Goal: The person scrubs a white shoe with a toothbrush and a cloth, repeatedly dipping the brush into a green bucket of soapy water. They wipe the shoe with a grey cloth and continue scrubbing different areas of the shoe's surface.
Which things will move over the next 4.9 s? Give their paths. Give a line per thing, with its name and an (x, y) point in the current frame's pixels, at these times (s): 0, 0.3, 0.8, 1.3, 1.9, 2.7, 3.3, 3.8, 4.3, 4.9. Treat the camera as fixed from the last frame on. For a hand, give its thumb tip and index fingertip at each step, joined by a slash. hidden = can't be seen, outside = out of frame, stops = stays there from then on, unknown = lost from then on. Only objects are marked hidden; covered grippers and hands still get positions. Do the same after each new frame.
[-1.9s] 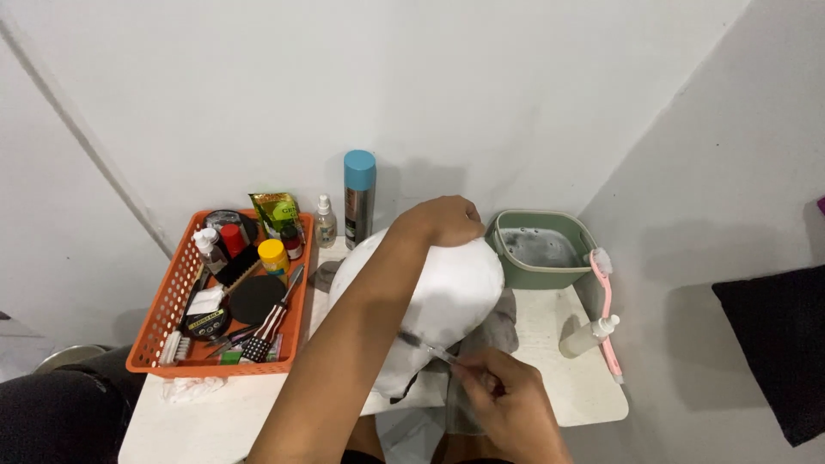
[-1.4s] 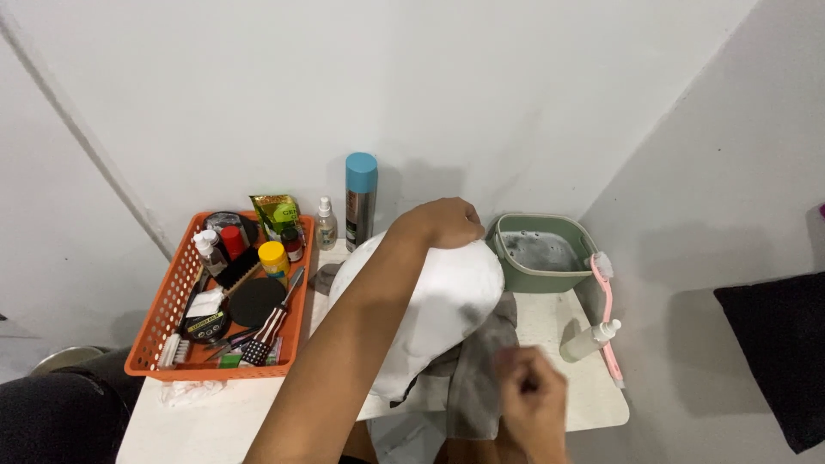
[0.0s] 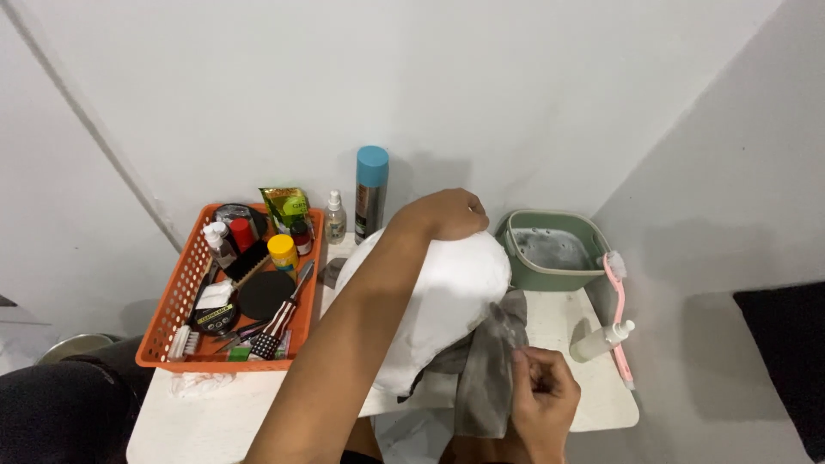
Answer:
small toothbrush with dark bristles: (512, 339) (504, 322) (476, 328) (440, 366) (484, 332) (474, 356) (466, 356) (508, 322) (539, 285) (543, 242)
right hand: (520, 357)/(519, 358) (513, 341)/(511, 344) (493, 359)/(484, 340) (461, 371)/(460, 375) (509, 358)/(488, 353) (490, 367)/(488, 369) (479, 366)/(480, 372) (513, 344)/(513, 346) (549, 298)/(554, 313) (559, 246)/(557, 248)

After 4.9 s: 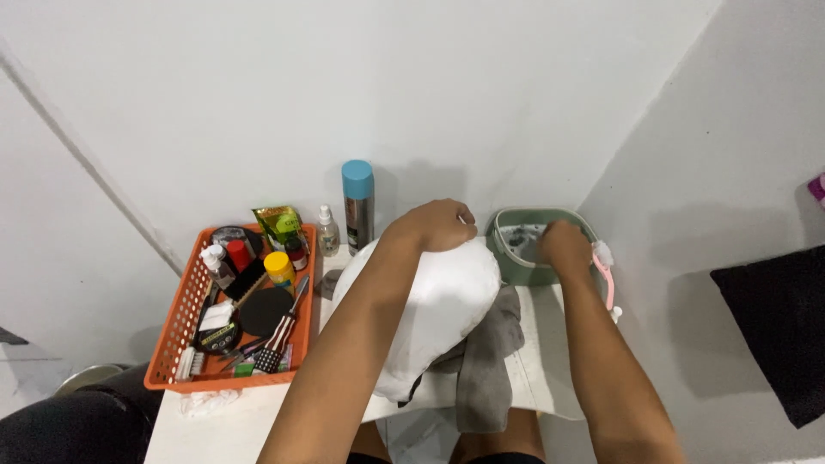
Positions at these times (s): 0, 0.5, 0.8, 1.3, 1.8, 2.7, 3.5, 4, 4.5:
small toothbrush with dark bristles: (531, 237) (543, 256) (497, 293) (495, 287) (505, 286) (506, 289) (471, 329) (482, 308) (503, 285)
right hand: (547, 240)/(546, 242) (552, 269)/(555, 269) (512, 313)/(511, 317) (505, 318)/(502, 313) (516, 303)/(515, 312) (520, 308)/(515, 311) (483, 339)/(482, 348) (489, 325)/(487, 332) (517, 305)/(511, 315)

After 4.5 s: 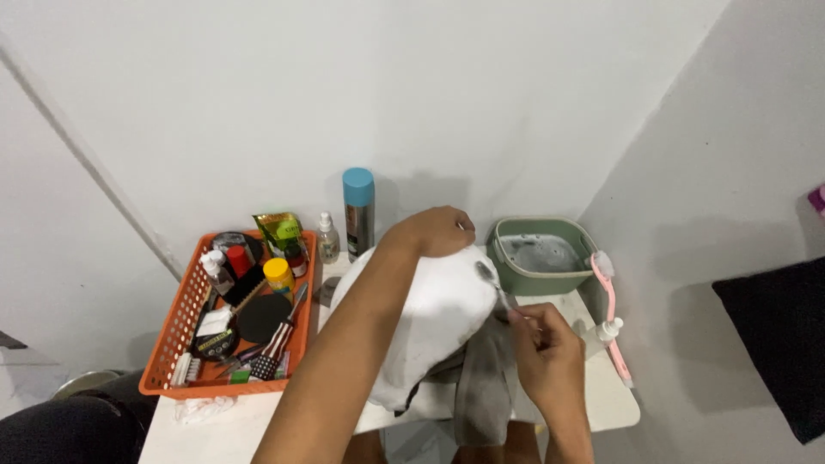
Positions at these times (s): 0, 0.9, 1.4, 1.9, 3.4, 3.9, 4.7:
small toothbrush with dark bristles: (501, 295) (496, 302) (481, 332) (495, 335) (488, 347) (542, 252) (536, 270)
right hand: (516, 316)/(510, 326) (510, 319)/(504, 324) (493, 354)/(485, 356) (504, 353)/(503, 353) (499, 363)/(495, 365) (547, 260)/(548, 258) (546, 283)/(541, 280)

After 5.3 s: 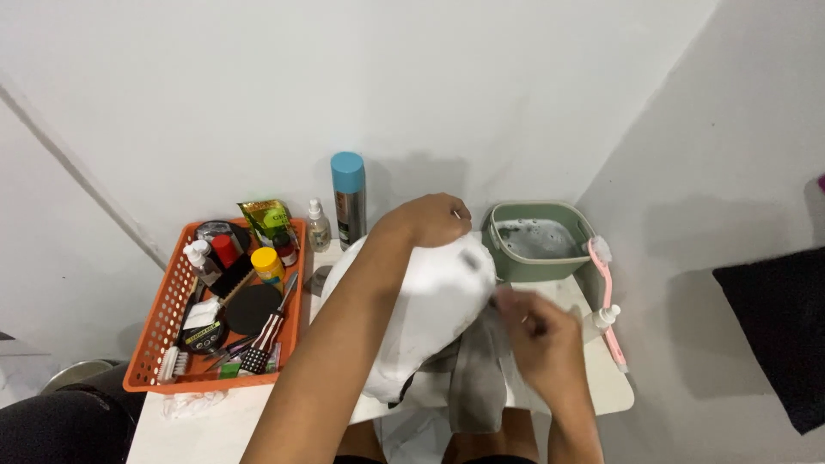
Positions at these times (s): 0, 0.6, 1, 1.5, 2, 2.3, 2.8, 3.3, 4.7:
small toothbrush with dark bristles: (491, 285) (493, 284) (458, 298) (467, 331) (497, 313) (496, 314) (490, 326) (438, 372) (485, 306)
right hand: (503, 310)/(497, 303) (502, 309)/(495, 294) (478, 321)/(466, 308) (485, 352)/(474, 350) (510, 334)/(504, 323) (511, 334)/(505, 326) (503, 349)/(497, 344) (455, 383)/(455, 382) (492, 322)/(490, 331)

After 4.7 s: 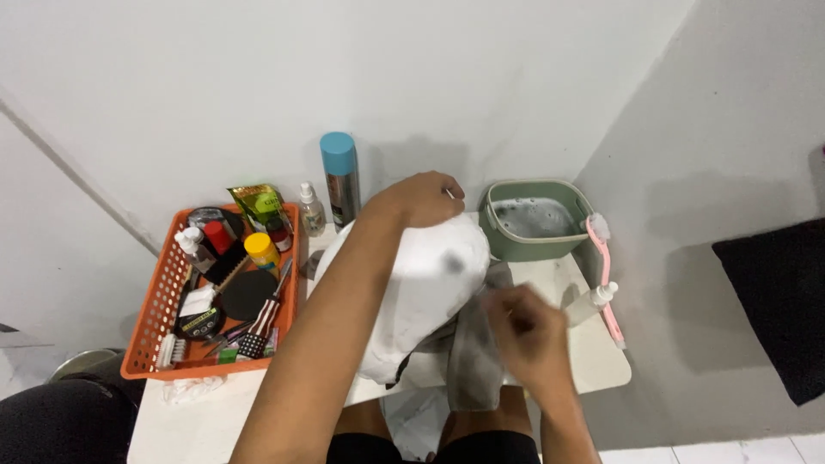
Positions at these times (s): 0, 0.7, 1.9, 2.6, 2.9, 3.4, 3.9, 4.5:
small toothbrush with dark bristles: (480, 286) (455, 310) (485, 289) (452, 318) (452, 309) (435, 332) (482, 309) (455, 339)
left hand: (455, 206)/(462, 199) (459, 207)/(464, 202) (460, 210)/(465, 203) (469, 216)/(469, 206) (463, 214)/(465, 203) (458, 210)/(466, 206) stops
right hand: (487, 302)/(485, 311) (473, 326)/(467, 330) (495, 307)/(500, 316) (470, 329)/(469, 327) (475, 322)/(471, 320) (465, 345)/(455, 351) (501, 329)/(492, 334) (475, 353)/(477, 367)

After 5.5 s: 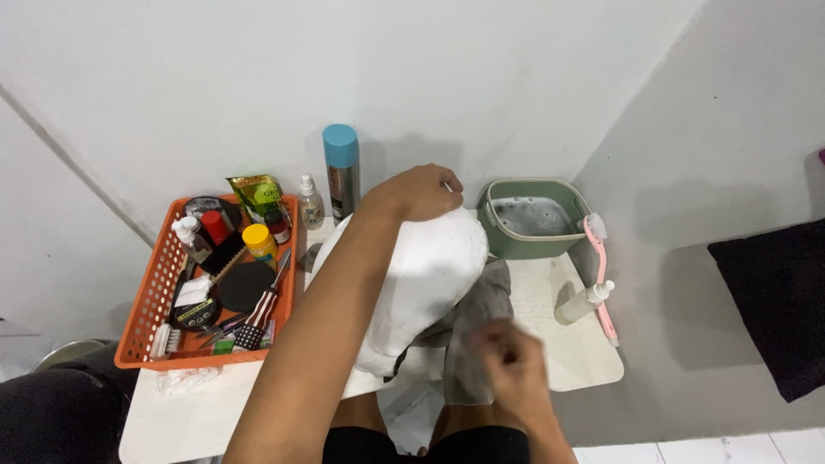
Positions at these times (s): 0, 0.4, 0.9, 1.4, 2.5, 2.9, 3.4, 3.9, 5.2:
small toothbrush with dark bristles: (462, 327) (480, 307) (523, 213) (524, 222) (475, 283) (482, 281) (478, 303) (414, 354) (488, 309)
right hand: (482, 347)/(468, 339) (490, 327)/(486, 327) (536, 222)/(535, 223) (535, 235)/(537, 235) (490, 302)/(483, 300) (494, 299)/(489, 299) (491, 326)/(486, 321) (441, 367)/(435, 367) (497, 326)/(494, 330)

